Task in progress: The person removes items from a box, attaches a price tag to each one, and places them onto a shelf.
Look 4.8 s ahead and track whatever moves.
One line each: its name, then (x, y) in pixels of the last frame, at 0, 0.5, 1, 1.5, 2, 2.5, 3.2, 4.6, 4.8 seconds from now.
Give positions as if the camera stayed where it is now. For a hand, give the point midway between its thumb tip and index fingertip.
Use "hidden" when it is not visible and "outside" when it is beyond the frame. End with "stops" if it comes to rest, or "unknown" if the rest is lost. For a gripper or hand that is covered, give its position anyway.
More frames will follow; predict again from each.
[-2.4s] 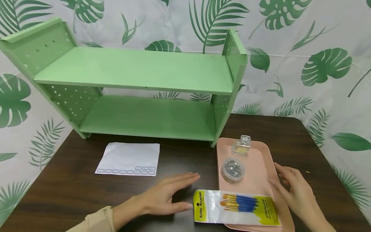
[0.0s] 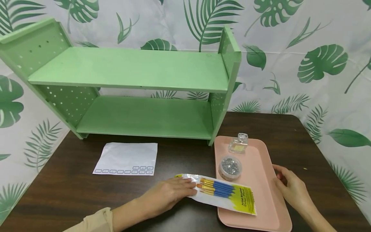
pack of artist brushes: (217, 193) (190, 189) (180, 185) (165, 191) (159, 191) (157, 191) stops
left hand: (193, 194) (165, 188) (153, 183) (140, 190) (136, 192) (138, 197) (138, 198) (104, 153) (104, 153)

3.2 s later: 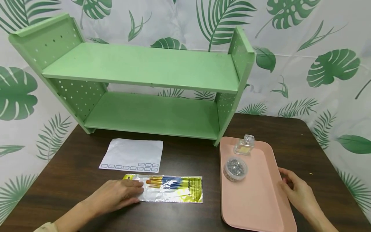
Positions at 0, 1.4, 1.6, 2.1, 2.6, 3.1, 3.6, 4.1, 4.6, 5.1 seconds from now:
left hand: (144, 195) (111, 149) (111, 149) (113, 150) stops
right hand: (280, 175) (281, 175) (280, 175) (280, 175) (283, 172) (229, 153) (172, 154) (162, 153) (163, 153) (167, 149)

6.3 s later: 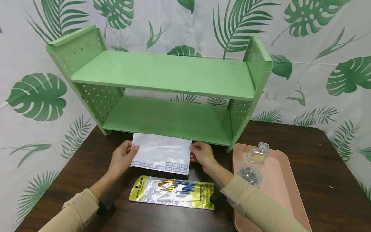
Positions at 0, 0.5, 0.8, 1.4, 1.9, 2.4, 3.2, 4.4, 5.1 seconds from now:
white sheet of labels: (161, 153) (163, 151) (163, 149) (167, 149) (167, 150) (169, 149) (171, 149) stops
small blue-bordered price sticker: (169, 164) (172, 161) (173, 160) (176, 160) (178, 160) (180, 158) (182, 159) stops
left hand: (140, 147) (141, 146) (142, 145) (144, 145) (145, 145) (147, 144) (149, 144) stops
right hand: (192, 147) (193, 152) (189, 157) (182, 158) (183, 158) (185, 157) (186, 158) (187, 161) (188, 161)

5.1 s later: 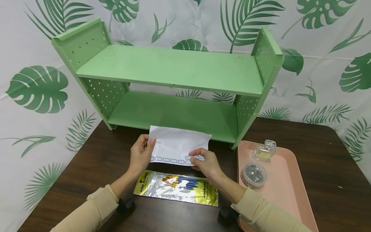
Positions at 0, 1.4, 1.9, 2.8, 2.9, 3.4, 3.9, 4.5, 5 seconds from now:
white sheet of labels: (177, 146) (177, 147) (177, 147) (175, 149) (174, 149) (169, 153) (166, 153) stops
small blue-bordered price sticker: (188, 157) (188, 157) (188, 156) (192, 155) (193, 155) (197, 156) (197, 159) (198, 164) (194, 171)
left hand: (157, 140) (155, 142) (155, 142) (153, 143) (152, 143) (149, 145) (145, 145) (160, 151) (190, 169)
right hand: (192, 158) (193, 158) (193, 157) (196, 156) (197, 155) (201, 157) (202, 160) (202, 164) (200, 171)

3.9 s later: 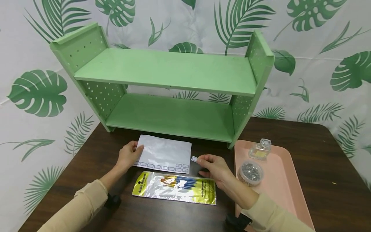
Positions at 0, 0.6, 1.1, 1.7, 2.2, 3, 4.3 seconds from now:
small blue-bordered price sticker: (194, 159) (195, 163) (192, 171) (190, 176) (189, 180) stops
left hand: (143, 147) (158, 152) (188, 169) (189, 177) (187, 182) (186, 185) (185, 184)
right hand: (200, 160) (200, 164) (198, 171) (195, 176) (193, 180) (193, 184) (195, 181)

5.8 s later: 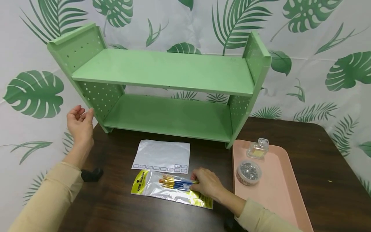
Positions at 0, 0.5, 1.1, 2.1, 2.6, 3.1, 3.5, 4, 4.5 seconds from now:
pack of artist brushes: (172, 189) (170, 189) (167, 182) (138, 79) (141, 62) (142, 63) (143, 72) stops
small blue-bordered price sticker: (186, 186) (184, 187) (184, 181) (170, 85) (165, 67) (162, 65) (162, 70) (163, 72) (163, 73)
left hand: (89, 108) (96, 103) (93, 103) stops
right hand: (193, 186) (192, 186) (191, 180) (180, 87) (175, 68) (170, 64) (169, 67) (170, 68) (175, 67)

